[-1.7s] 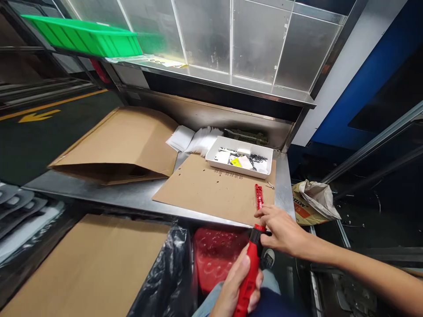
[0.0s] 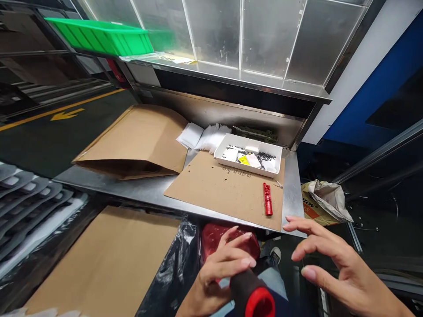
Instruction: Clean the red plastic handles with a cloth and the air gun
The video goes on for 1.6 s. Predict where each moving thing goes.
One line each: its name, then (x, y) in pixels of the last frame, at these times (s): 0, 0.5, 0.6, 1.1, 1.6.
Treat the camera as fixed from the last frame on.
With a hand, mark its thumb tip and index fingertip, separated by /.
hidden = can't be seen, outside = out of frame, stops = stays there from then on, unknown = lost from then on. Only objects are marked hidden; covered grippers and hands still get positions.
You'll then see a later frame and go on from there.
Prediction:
red handle with black grip: (250, 289) (256, 277) (257, 274) (237, 215) (225, 225)
left hand: (247, 286)/(249, 266) (254, 285)/(259, 252) (255, 285)/(260, 249) (225, 235)/(236, 213) (224, 228)/(229, 220)
right hand: (302, 271)/(294, 265) (293, 296)/(280, 264) (287, 307)/(267, 276) (259, 234)/(251, 241) (276, 184)/(278, 183)

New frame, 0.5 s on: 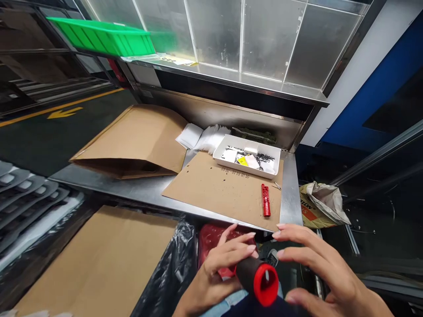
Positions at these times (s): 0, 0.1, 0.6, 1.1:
red handle with black grip: (252, 276) (253, 273) (235, 215) (223, 225)
left hand: (251, 285)/(256, 251) (251, 284)/(257, 248) (222, 234)/(234, 213) (222, 228)/(226, 220)
right hand: (288, 294)/(276, 262) (282, 304)/(263, 274) (257, 234)/(249, 241) (274, 185)/(276, 184)

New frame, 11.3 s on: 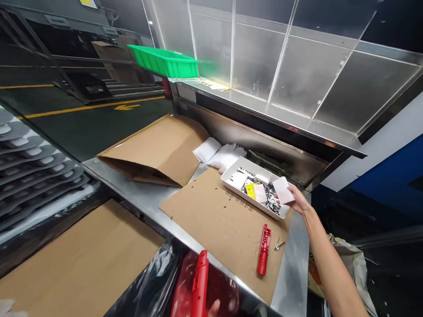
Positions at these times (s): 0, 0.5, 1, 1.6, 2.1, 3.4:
white wiping cloth: (283, 189) (216, 276) outside (219, 292) (215, 295) (234, 288)
right hand: (278, 187)/(274, 189) (228, 275)/(219, 251) outside/(195, 304) outside/(195, 306) outside/(202, 292) outside/(213, 311)

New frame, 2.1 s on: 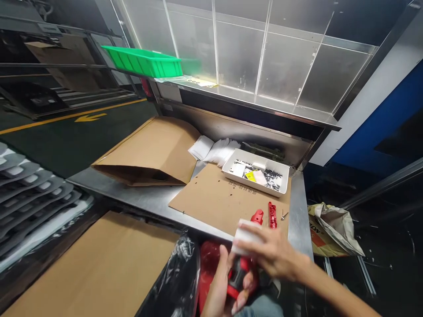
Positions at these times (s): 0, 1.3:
white wiping cloth: (247, 238) (260, 228)
left hand: (226, 247)/(251, 252) (243, 258)/(239, 285)
right hand: (253, 250)/(236, 239) (264, 251)/(249, 245)

